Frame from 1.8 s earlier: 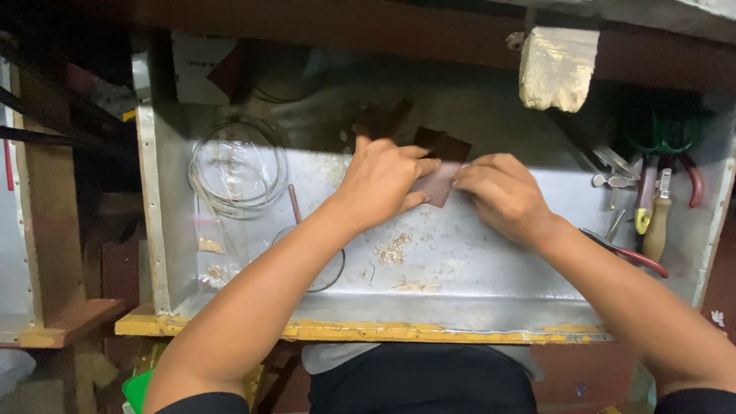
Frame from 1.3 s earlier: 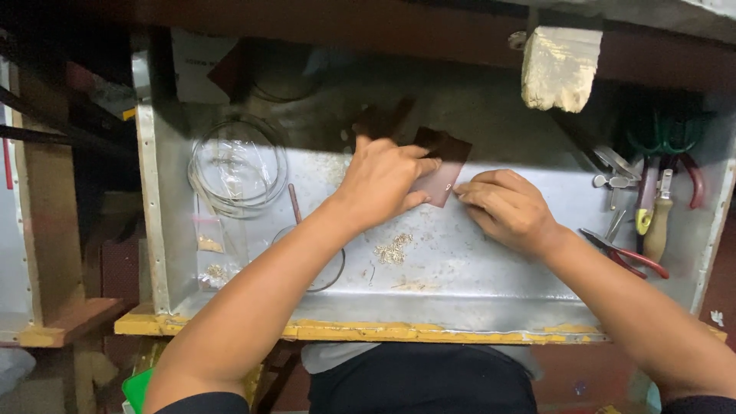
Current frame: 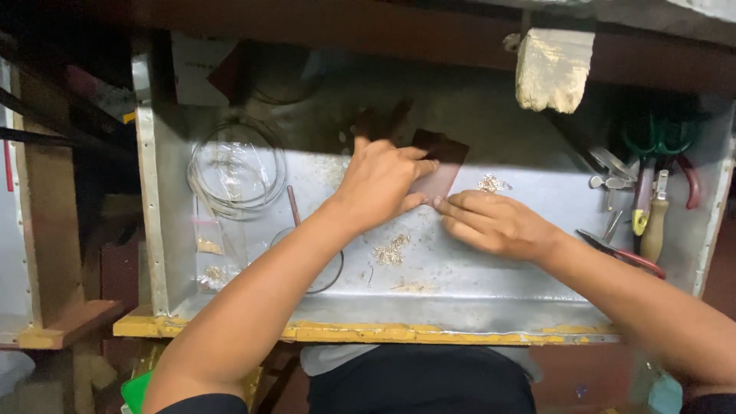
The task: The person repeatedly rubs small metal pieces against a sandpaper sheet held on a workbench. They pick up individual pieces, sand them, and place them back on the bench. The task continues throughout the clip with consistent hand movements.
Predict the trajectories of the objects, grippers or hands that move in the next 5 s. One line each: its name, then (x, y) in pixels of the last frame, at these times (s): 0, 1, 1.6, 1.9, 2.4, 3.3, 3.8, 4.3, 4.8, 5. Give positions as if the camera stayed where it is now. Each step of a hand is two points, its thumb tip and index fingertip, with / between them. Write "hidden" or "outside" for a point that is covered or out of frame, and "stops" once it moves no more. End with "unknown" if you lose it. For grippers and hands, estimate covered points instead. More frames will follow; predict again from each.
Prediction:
small metal piece: (436, 206) hidden (436, 205) (445, 194) (461, 175) hidden hidden hidden hidden hidden
small metal piece: hidden hidden hidden hidden hidden (403, 240) (446, 191) (449, 188) (449, 183) hidden
right hand: (442, 231)/(445, 219) (454, 211)/(452, 204) (441, 232)/(444, 220) (451, 226)/(453, 224) (465, 177)/(463, 174) (411, 241)/(411, 242) (450, 189)/(455, 183) (454, 191)/(454, 191) (453, 200)/(454, 188) (450, 206)/(450, 196)

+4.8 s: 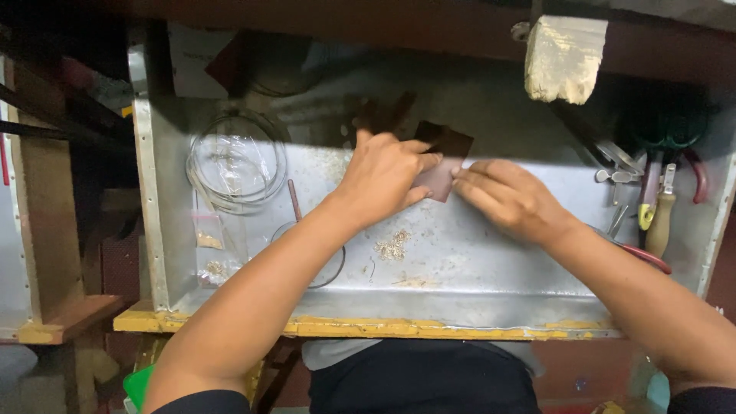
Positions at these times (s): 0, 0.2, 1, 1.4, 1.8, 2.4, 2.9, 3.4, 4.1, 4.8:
small metal piece: (453, 177) hidden hidden hidden (440, 203) (443, 195) (446, 188) (457, 182) (455, 176) (445, 189)
right hand: (456, 195)/(458, 183) (454, 201)/(453, 191) (461, 212)/(457, 202) (460, 185)/(460, 171) (444, 229)/(444, 213) (450, 219)/(446, 211) (455, 187)/(451, 179) (457, 182)/(461, 176) (456, 190)/(459, 179) (449, 221)/(448, 209)

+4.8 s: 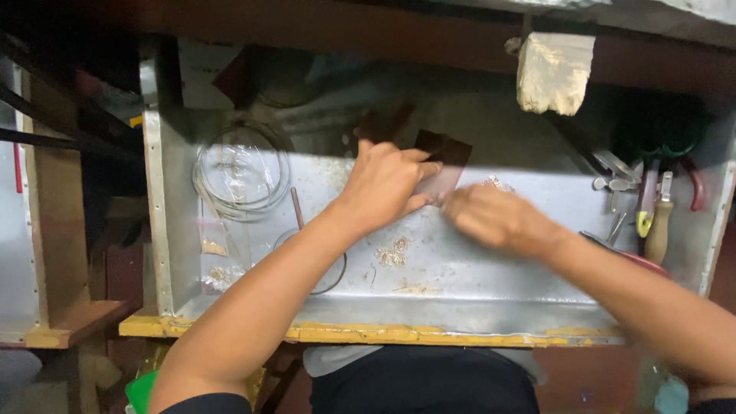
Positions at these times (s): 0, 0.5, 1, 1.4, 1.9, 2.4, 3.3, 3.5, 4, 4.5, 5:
small metal piece: (445, 196) (438, 206) (469, 192) (493, 182) hidden hidden hidden hidden hidden hidden hidden
small metal piece: hidden hidden hidden hidden (417, 241) (449, 197) (450, 196) (446, 205) (455, 196) (445, 204) (443, 203)
right hand: (448, 228)/(448, 216) (448, 237)/(447, 224) (473, 172)/(468, 168) (502, 182)/(501, 181) (425, 240)/(421, 236) (457, 191)/(455, 198) (451, 204)/(453, 202) (446, 225)/(451, 214) (462, 204)/(459, 202) (456, 205)/(448, 208) (446, 220)/(448, 213)

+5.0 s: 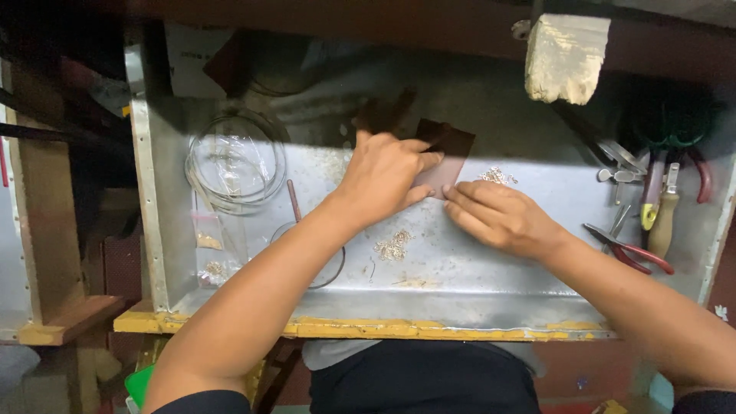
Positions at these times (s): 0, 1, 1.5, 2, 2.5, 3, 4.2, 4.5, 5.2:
small metal piece: (444, 197) (443, 197) (448, 191) (453, 185) (457, 183) (457, 175) (445, 200) hidden hidden
right hand: (446, 214)/(449, 206) (445, 227)/(451, 213) (459, 200)/(457, 196) (458, 186)/(453, 176) (463, 187)/(462, 179) (459, 174)/(463, 169) (451, 216)/(445, 203) (461, 203)/(448, 202) (458, 192)/(453, 187)

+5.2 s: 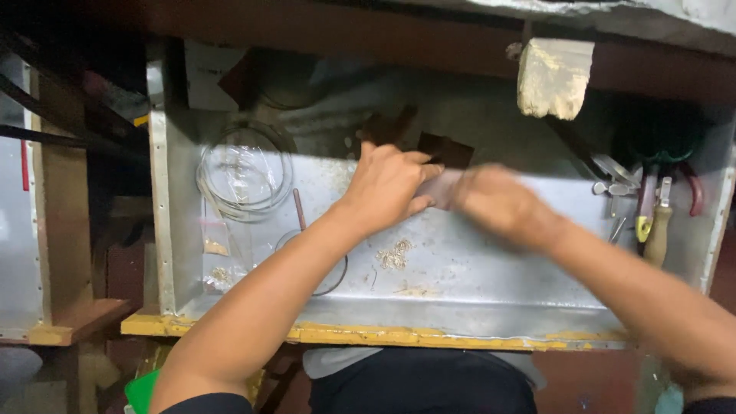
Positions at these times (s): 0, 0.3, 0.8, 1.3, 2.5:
small metal piece: hidden hidden (448, 199) (455, 191) (461, 172)
right hand: (457, 202)/(452, 197) (443, 227)/(441, 222) (453, 198)/(451, 194) (465, 193)/(468, 191) (460, 190)/(463, 177)

